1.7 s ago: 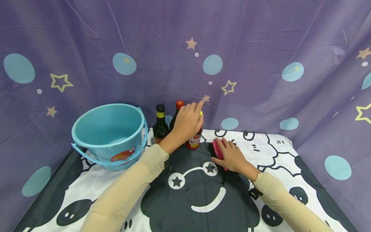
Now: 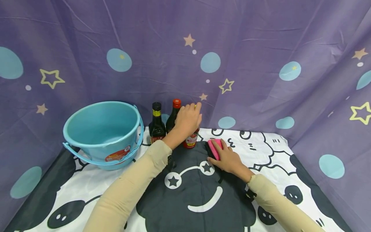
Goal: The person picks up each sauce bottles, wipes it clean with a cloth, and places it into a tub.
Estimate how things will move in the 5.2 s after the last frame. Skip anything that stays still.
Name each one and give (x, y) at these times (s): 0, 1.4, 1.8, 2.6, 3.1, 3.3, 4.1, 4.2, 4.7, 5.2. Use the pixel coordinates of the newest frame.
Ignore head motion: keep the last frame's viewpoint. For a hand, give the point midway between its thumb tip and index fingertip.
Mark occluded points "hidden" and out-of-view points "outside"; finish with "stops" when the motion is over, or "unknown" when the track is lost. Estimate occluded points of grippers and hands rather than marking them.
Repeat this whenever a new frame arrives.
red sauce bottle with yellow cap: (191, 131) (192, 131) (195, 131) (183, 146) stops
pink and black cloth: (216, 151) (218, 154) (218, 154) (216, 153) (215, 153) (214, 152) (212, 153) (212, 153) (212, 151) (213, 143)
left hand: (196, 110) (196, 112) (197, 112) (187, 126) (185, 129) (187, 129) (184, 127) stops
right hand: (206, 149) (210, 147) (210, 146) (209, 147) (208, 148) (207, 149) (206, 151) (206, 152) (207, 151) (209, 141)

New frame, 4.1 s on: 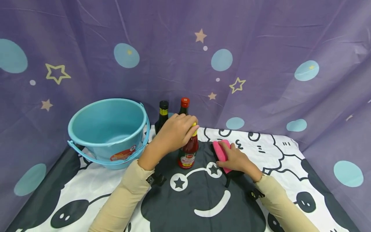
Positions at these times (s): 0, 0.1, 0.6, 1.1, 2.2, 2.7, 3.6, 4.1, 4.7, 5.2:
pink and black cloth: (222, 155) (222, 156) (222, 154) (224, 145) (207, 142) (205, 143) (206, 148) (202, 148) stops
right hand: (214, 153) (213, 153) (214, 152) (217, 142) (203, 131) (199, 135) (198, 140) (193, 147) (193, 145) (191, 148)

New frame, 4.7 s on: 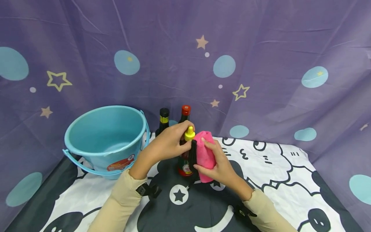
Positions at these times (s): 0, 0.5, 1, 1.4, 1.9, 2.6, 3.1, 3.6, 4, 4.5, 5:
pink and black cloth: (203, 157) (202, 159) (202, 159) (202, 162) (205, 170) (205, 176) (206, 172) (209, 150) (203, 152) (203, 155) (202, 157)
right hand: (194, 154) (191, 156) (192, 158) (192, 162) (193, 171) (189, 173) (193, 170) (200, 142) (193, 142) (192, 147) (191, 151)

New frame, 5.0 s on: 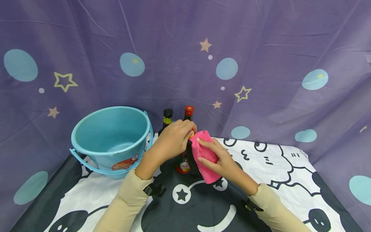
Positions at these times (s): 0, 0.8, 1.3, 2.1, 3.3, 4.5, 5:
pink and black cloth: (205, 157) (205, 163) (207, 167) (207, 174) (209, 178) (209, 151) (206, 157)
right hand: (194, 151) (195, 158) (195, 161) (194, 172) (193, 175) (198, 144) (195, 149)

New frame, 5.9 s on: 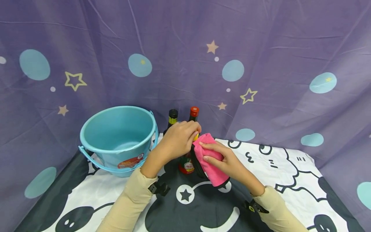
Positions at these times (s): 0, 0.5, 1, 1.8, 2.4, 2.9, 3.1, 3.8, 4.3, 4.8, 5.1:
pink and black cloth: (210, 160) (210, 162) (209, 168) (209, 177) (210, 180) (210, 181) (211, 181) (215, 165) (219, 154) (229, 148) (227, 149)
right hand: (198, 153) (199, 155) (197, 161) (195, 173) (194, 176) (194, 177) (195, 176) (202, 160) (209, 147) (220, 140) (220, 140)

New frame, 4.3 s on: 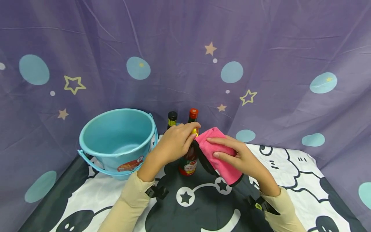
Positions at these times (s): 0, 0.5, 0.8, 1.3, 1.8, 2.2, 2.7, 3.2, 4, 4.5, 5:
pink and black cloth: (219, 156) (228, 151) (226, 151) (212, 154) (206, 155) (208, 160) (211, 169) (211, 172) (210, 178) (209, 177) (212, 170)
right hand: (208, 149) (219, 143) (219, 143) (202, 144) (196, 142) (196, 149) (196, 160) (196, 168) (196, 173) (200, 179) (204, 171)

